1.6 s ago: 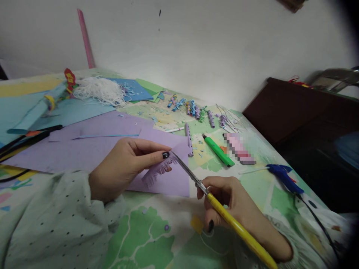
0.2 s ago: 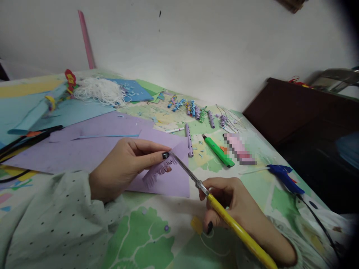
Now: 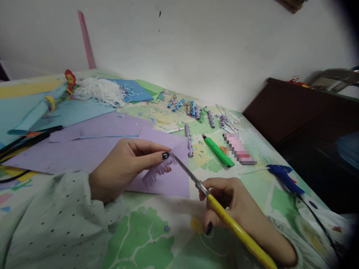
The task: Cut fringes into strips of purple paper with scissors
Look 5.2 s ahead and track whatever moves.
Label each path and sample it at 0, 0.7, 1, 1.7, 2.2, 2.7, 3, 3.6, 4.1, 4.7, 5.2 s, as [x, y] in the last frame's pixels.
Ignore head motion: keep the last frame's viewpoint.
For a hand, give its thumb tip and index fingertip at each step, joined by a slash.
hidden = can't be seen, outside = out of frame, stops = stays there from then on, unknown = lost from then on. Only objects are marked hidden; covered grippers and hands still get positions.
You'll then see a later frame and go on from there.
right hand: [190, 226]/[208, 209] [193, 231]/[206, 210] [193, 230]/[208, 209] [191, 224]/[204, 206] [194, 220]/[207, 207] [195, 220]/[217, 208] [198, 222]/[211, 208] [193, 222]/[205, 207] [192, 226]/[208, 208] [191, 220]/[202, 206] [192, 223]/[207, 208]

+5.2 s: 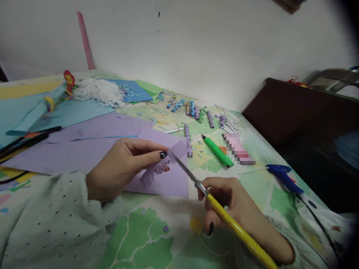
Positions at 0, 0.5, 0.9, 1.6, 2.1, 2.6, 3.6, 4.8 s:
right hand: [191, 223]/[206, 208] [190, 225]/[206, 207] [193, 225]/[207, 208] [199, 223]/[209, 208] [195, 221]/[209, 206] [193, 222]/[208, 207] [191, 224]/[207, 208] [190, 226]/[209, 210]

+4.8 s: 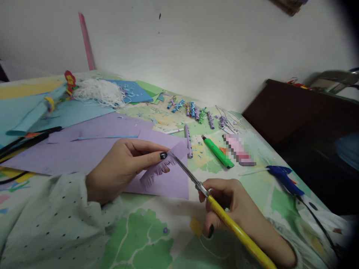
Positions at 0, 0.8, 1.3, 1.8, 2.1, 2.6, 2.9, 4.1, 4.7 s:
right hand: [190, 228]/[210, 211] [195, 224]/[209, 209] [193, 229]/[208, 209] [190, 229]/[206, 209] [190, 229]/[210, 210] [191, 224]/[205, 208] [193, 219]/[202, 208] [191, 223]/[208, 209] [191, 232]/[205, 209]

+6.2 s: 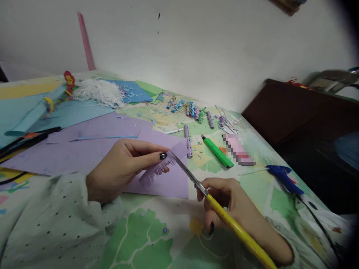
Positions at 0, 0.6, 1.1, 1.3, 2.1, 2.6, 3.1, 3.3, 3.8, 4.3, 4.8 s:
right hand: [193, 221]/[204, 207] [192, 219]/[205, 208] [190, 223]/[205, 207] [192, 221]/[204, 208] [194, 232]/[208, 208] [192, 227]/[214, 209] [191, 230]/[212, 209] [190, 229]/[208, 207] [194, 217]/[201, 206] [191, 221]/[209, 207] [191, 220]/[205, 207]

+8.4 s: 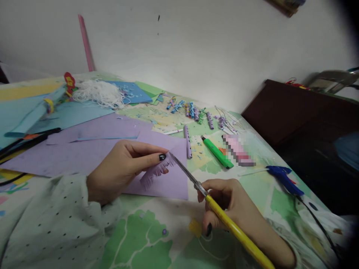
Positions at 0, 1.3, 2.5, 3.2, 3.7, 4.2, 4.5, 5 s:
right hand: [189, 227]/[206, 210] [187, 227]/[203, 208] [188, 223]/[210, 209] [189, 223]/[215, 209] [187, 223]/[209, 209] [188, 227]/[209, 210] stops

